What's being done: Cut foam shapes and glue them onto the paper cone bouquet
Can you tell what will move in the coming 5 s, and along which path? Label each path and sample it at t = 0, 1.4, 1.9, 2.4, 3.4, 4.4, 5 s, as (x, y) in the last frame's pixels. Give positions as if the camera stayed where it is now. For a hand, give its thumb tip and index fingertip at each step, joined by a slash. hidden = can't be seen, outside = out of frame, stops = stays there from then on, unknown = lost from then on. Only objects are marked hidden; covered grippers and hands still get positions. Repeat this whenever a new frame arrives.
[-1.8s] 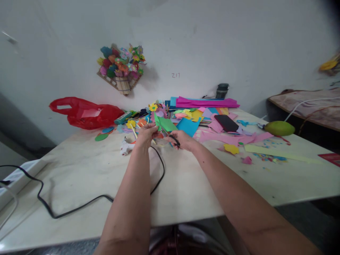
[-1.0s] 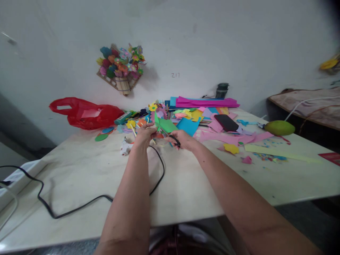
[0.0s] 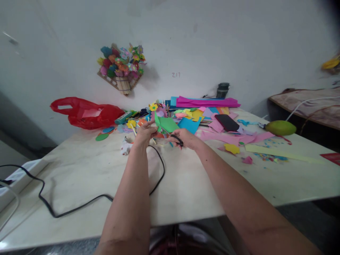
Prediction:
black-handled scissors: (174, 137) (174, 136) (174, 136) (175, 136) (175, 136) (182, 143) (182, 143)
green foam sheet: (167, 125) (172, 124) (172, 124) (172, 124) (172, 132) (174, 142) (174, 142)
small green foam heart: hidden hidden hidden hidden (162, 132) (170, 129) (171, 127)
left hand: (159, 128)/(157, 121) (162, 129)/(159, 118) (161, 129)/(157, 119) (162, 129)/(158, 119) (162, 130)/(158, 119) (169, 126)/(166, 127) (170, 125)/(167, 125)
right hand: (165, 141)/(171, 139) (167, 137)/(173, 141) (166, 138)/(173, 141) (166, 138)/(173, 141) (167, 140)/(173, 141) (173, 131)/(173, 133) (173, 128)/(173, 130)

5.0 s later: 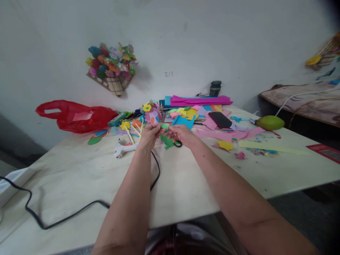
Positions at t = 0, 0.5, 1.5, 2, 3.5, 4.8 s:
left hand: (164, 125)/(161, 125) (166, 128)/(163, 129) (166, 128)/(165, 128) (167, 129)/(165, 128) (163, 122)/(161, 133) (157, 121)/(159, 128)

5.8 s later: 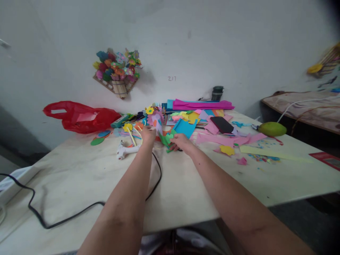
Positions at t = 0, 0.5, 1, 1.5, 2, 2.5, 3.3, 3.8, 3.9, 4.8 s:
small green foam heart: (169, 138) (168, 137) (168, 136) (167, 132) (165, 130) (159, 130) (149, 126) stops
purple paper cone flower bouquet: (156, 118) (156, 116) (150, 109) (144, 108) (147, 113) (157, 115) (145, 112) stops
left hand: (155, 130)/(152, 128) (166, 129)/(153, 122) (156, 121)/(148, 118) (149, 122)/(151, 124) (151, 129)/(156, 131) (155, 131)/(159, 139) (148, 126)/(153, 133) stops
right hand: (168, 141)/(171, 141) (167, 140)/(171, 141) (169, 137)/(171, 139) (165, 133)/(171, 137) (164, 131)/(169, 135) (158, 128)/(162, 136) (158, 124)/(157, 133) (151, 127)/(154, 132) (151, 128)/(154, 132) (153, 131)/(151, 130)

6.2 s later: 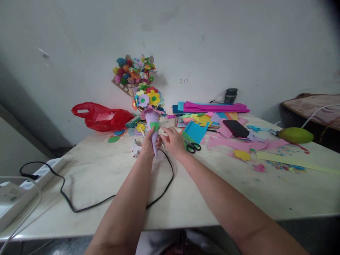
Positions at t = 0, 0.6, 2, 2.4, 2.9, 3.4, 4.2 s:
small green foam heart: (155, 126) (135, 126) (143, 130) (152, 132) (158, 133) stops
purple paper cone flower bouquet: (151, 113) (132, 115) (139, 118) (150, 119) (157, 119) stops
white hot glue gun: (137, 150) (146, 147) (174, 126) (171, 125) (168, 125) stops
left hand: (153, 126)/(159, 134) (133, 126)/(143, 128) (140, 129)/(149, 134) (149, 130)/(157, 135) (155, 132)/(162, 138) (157, 132)/(161, 143) (162, 132)/(161, 138)
right hand: (163, 135)/(161, 128) (150, 153)/(148, 148) (167, 129)/(170, 132) (161, 131)/(163, 131) (160, 132)/(163, 131) (161, 132)/(164, 130) (162, 131)/(165, 129)

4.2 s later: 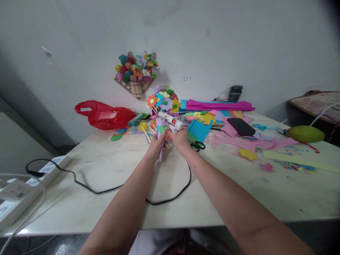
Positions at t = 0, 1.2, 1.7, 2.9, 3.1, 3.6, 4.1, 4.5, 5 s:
small green foam heart: (163, 130) (158, 128) (150, 128) (150, 128) (150, 128) (151, 127) stops
purple paper cone flower bouquet: (162, 118) (157, 117) (151, 118) (154, 119) (155, 119) (155, 119) stops
white hot glue gun: (172, 123) (177, 122) (181, 123) (178, 125) (177, 126) (174, 127) (174, 128) (175, 127) (178, 124)
left hand: (166, 130)/(165, 136) (161, 128)/(160, 136) (151, 130)/(159, 134) (149, 130)/(161, 133) (149, 130)/(161, 133) (150, 130)/(161, 133) stops
right hand: (166, 130)/(169, 127) (170, 127)/(173, 128) (172, 130)/(175, 131) (170, 133)/(172, 133) (169, 134)/(171, 134) (166, 135)/(169, 136) (167, 136)/(169, 136) (167, 135)/(173, 136) (169, 131)/(175, 134)

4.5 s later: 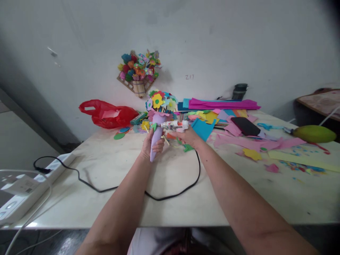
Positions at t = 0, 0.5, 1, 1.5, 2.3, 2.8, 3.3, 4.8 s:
right hand: (169, 134)/(175, 134) (171, 130)/(177, 133) (170, 132)/(174, 136) (170, 128)/(171, 132) (167, 129)/(168, 132) stops

